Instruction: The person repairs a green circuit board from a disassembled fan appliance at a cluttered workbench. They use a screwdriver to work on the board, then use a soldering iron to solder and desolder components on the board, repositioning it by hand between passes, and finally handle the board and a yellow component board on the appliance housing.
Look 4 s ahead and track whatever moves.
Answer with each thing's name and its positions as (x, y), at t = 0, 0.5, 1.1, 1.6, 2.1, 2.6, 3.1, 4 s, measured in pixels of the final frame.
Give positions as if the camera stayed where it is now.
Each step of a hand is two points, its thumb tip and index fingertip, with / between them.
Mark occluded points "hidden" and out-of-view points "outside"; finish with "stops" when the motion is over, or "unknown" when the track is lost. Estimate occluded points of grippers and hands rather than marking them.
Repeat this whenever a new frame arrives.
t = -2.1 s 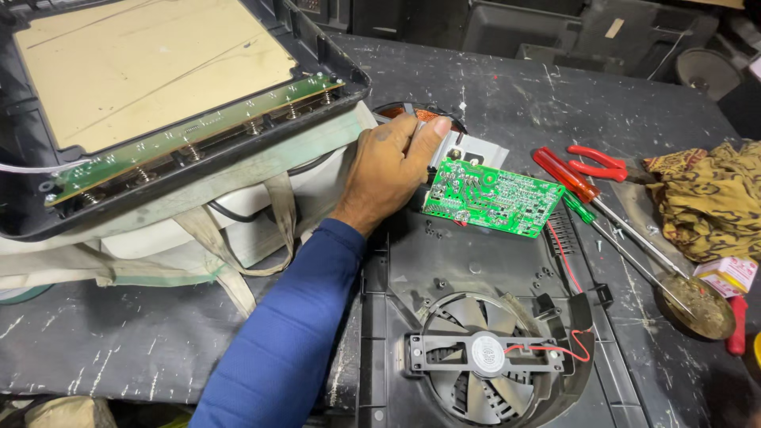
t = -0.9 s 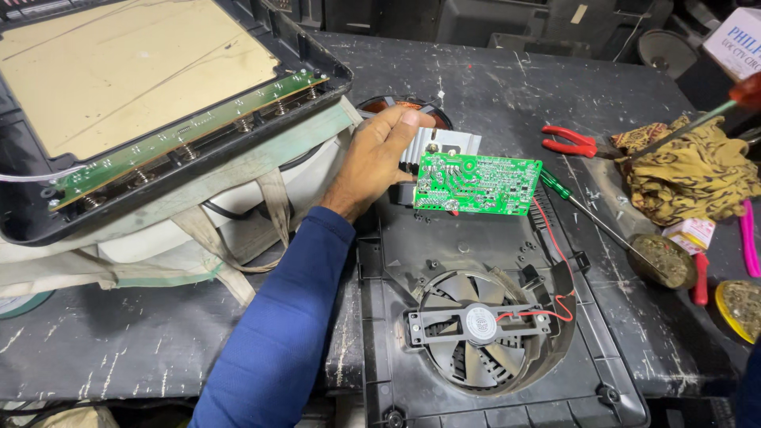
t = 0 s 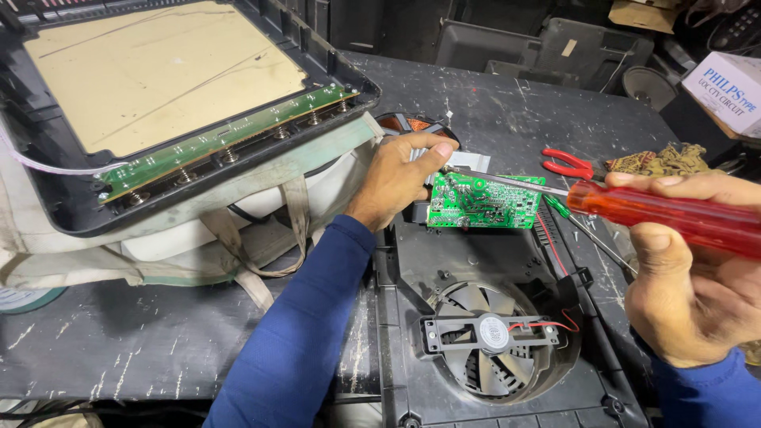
green circuit board: (484, 202) (480, 201) (488, 210) (508, 222) (478, 214) (501, 181) (506, 178) (500, 170)
red-handled screwdriver: (601, 200) (584, 201) (625, 236) (556, 302) (524, 214) (500, 93) (487, 80) (470, 63)
finned aluminium heat sink: (457, 163) (452, 162) (471, 171) (495, 189) (460, 179) (476, 145) (502, 144) (491, 133)
left hand: (446, 147)/(454, 147) (453, 149)/(455, 148) (466, 150)/(463, 146) (473, 167)/(462, 162) (439, 149)/(425, 142) (425, 163)/(427, 138) (451, 119)/(460, 109) (463, 124)/(443, 125)
right hand: (657, 220)/(675, 202) (627, 214)/(673, 197) (663, 279)/(690, 267) (581, 342)/(570, 316) (534, 222)/(578, 211) (509, 56)/(526, 48) unknown

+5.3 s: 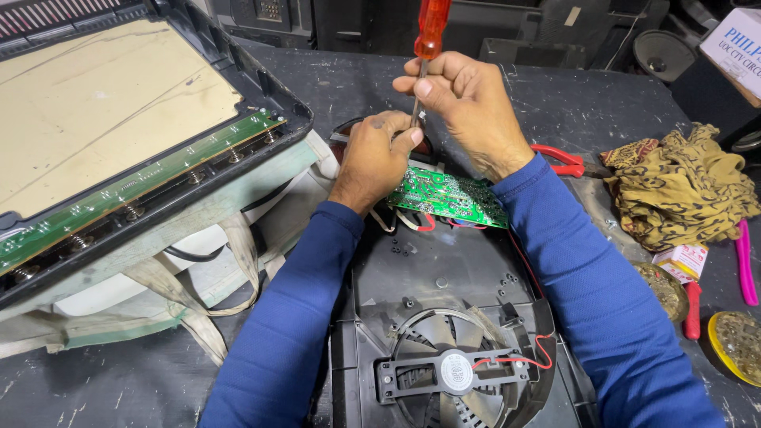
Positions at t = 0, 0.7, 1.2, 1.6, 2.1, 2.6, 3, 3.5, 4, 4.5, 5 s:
green circuit board: (449, 197) (459, 201) (469, 204) (469, 204) (467, 207) (447, 226) (440, 222) (440, 222) (451, 240) (475, 258) (471, 237)
red-handled screwdriver: (427, 50) (495, 61) (578, 81) (647, 97) (735, 118) (708, 177) (602, 228) (583, 233) (610, 283) (614, 293) (535, 179)
finned aluminium heat sink: hidden (449, 169) (487, 180) (487, 180) (456, 172) (400, 197) (390, 196) (391, 195) (432, 205) (452, 225) (435, 200)
left hand: (426, 132)/(415, 128) (397, 154)/(388, 153) (393, 137)/(385, 139) (551, 212)/(550, 197) (427, 164)/(410, 162) (424, 202)/(435, 179) (420, 188)/(439, 171) (424, 186)/(439, 171) (443, 200)/(451, 190) (446, 222)/(455, 214) (423, 198)/(418, 173)
right hand: (413, 90)/(413, 79) (495, 45)/(494, 35) outside outside (757, 95)/outside (734, 165)/(758, 141) (595, 222)/(667, 217) (582, 225)/(729, 223) (677, 333)/(701, 295) (673, 319)/(632, 274) (556, 54)/(579, 81)

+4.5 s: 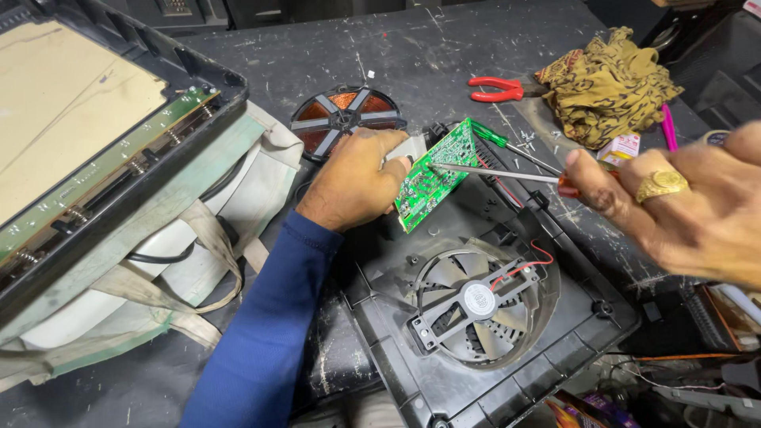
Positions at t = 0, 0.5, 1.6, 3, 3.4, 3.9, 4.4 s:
green circuit board: (436, 174) (430, 164) (424, 161) (458, 143) (458, 143) (421, 159) (414, 163)
red-handled screwdriver: (566, 184) (471, 78) (409, 48) outside outside (505, 42) (475, 63)
finned aluminium heat sink: (408, 150) (389, 141) hidden (366, 150) (366, 150) (373, 143) (373, 141)
left hand: (405, 160)/(412, 152) (378, 148)/(368, 125) (414, 137)/(396, 122) (518, 138)/(505, 131) (386, 96)/(377, 97) (376, 140)/(375, 137) (383, 138)/(387, 141)
right hand: (618, 192)/(577, 161) outside (399, 98)/(389, 68) outside outside (516, 7)/outside (493, 64)/(525, 20)

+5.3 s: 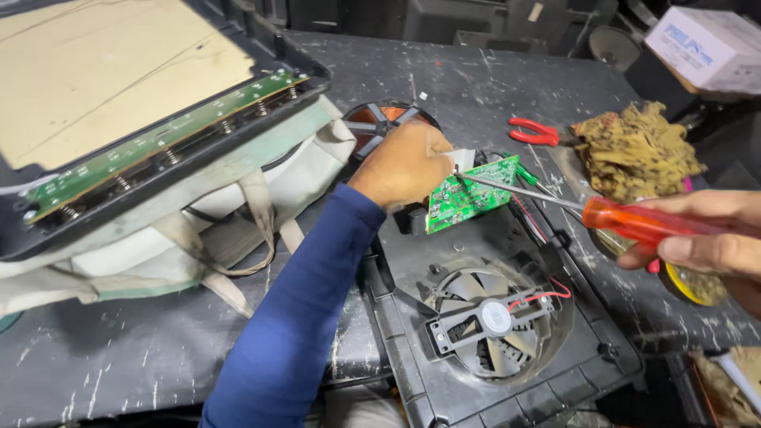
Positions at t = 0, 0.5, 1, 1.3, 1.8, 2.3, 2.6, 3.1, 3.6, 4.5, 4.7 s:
green circuit board: (472, 194) (474, 196) (468, 187) (464, 189) (457, 186) (444, 189) (446, 191) (447, 186) (455, 186) (462, 183) (461, 184)
red-handled screwdriver: (601, 214) (580, 218) (520, 135) (486, 89) (490, 91) (438, 92) (448, 96) (459, 79) (449, 83) (518, 44) (574, 20)
finned aluminium heat sink: (459, 160) (453, 163) hidden hidden hidden hidden hidden hidden hidden (425, 153) (424, 156)
left hand: (452, 165)/(450, 159) (445, 164)/(442, 154) (426, 153)/(440, 118) (419, 147)/(436, 131) (445, 154)/(439, 120) (431, 166)/(432, 150) (438, 168)/(414, 148) (443, 150)/(437, 128) (439, 151)/(430, 136) (422, 141)/(419, 129) (420, 138)/(417, 140)
right hand: (659, 238)/(630, 212) (601, 248)/(561, 205) unknown

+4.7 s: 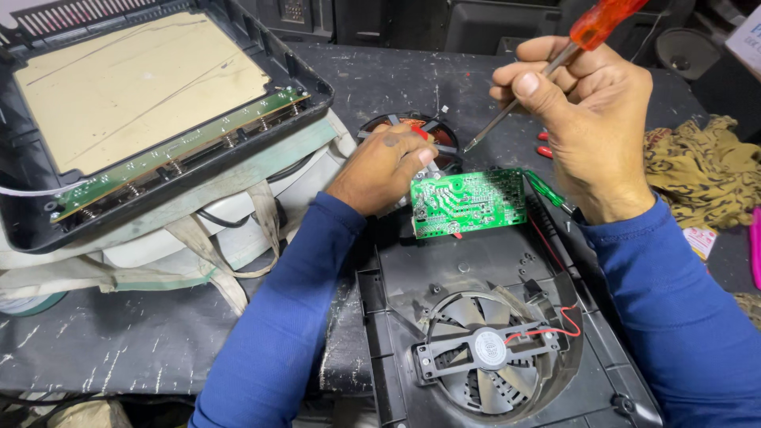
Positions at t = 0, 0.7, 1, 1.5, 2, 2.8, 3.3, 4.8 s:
green circuit board: (468, 203) (472, 210) (456, 218) (447, 222) (442, 225) (483, 211) (478, 212) (492, 252)
red-handled screwdriver: (583, 36) (551, 166) stops
finned aluminium heat sink: (426, 174) (436, 175) hidden hidden hidden hidden (416, 180) (476, 114)
left hand: (431, 154)/(430, 155) (439, 181)/(430, 184) (442, 189)/(432, 191) (440, 189)/(439, 188) (445, 186)/(435, 191) (443, 182)/(440, 174) (393, 212)/(390, 172) (437, 240)/(434, 212)
right hand: (524, 75)/(527, 52) (570, 181)/(579, 166) (480, 197)/(488, 178) (455, 205)/(458, 193) (450, 206)/(454, 196) (600, 154)/(608, 159) (612, 176)/(632, 185) (548, 282)/(537, 264)

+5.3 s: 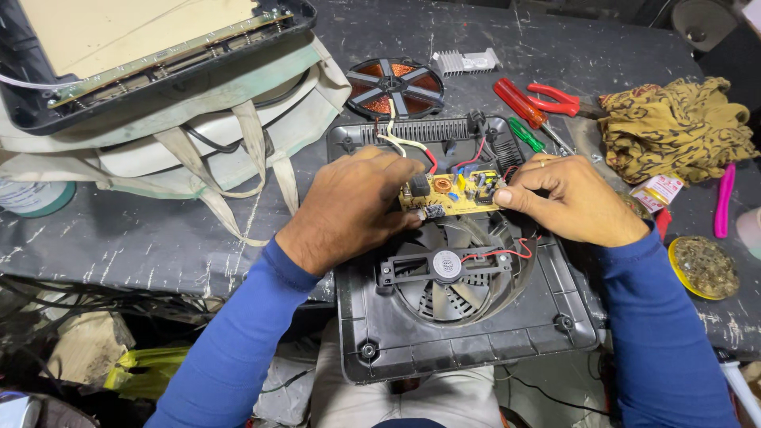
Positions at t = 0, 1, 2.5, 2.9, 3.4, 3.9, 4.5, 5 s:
green circuit board: (453, 194) (451, 151) (422, 152) (452, 142) stops
grey soldering iron: hidden hidden outside (713, 153) (547, 180) stops
left hand: (415, 225)/(415, 172) (401, 130)/(415, 125) (370, 133)/(384, 127) (403, 120)/(412, 125) (411, 122)/(423, 120) (413, 123)/(424, 120) (408, 124)/(412, 116) (408, 125)/(408, 123)
right hand: (502, 200)/(510, 203) (753, 315)/(743, 313) outside (680, 211)/(681, 211) (543, 186)/(553, 178) (535, 184)/(547, 178) (531, 184)/(543, 175) (535, 186)/(540, 178)

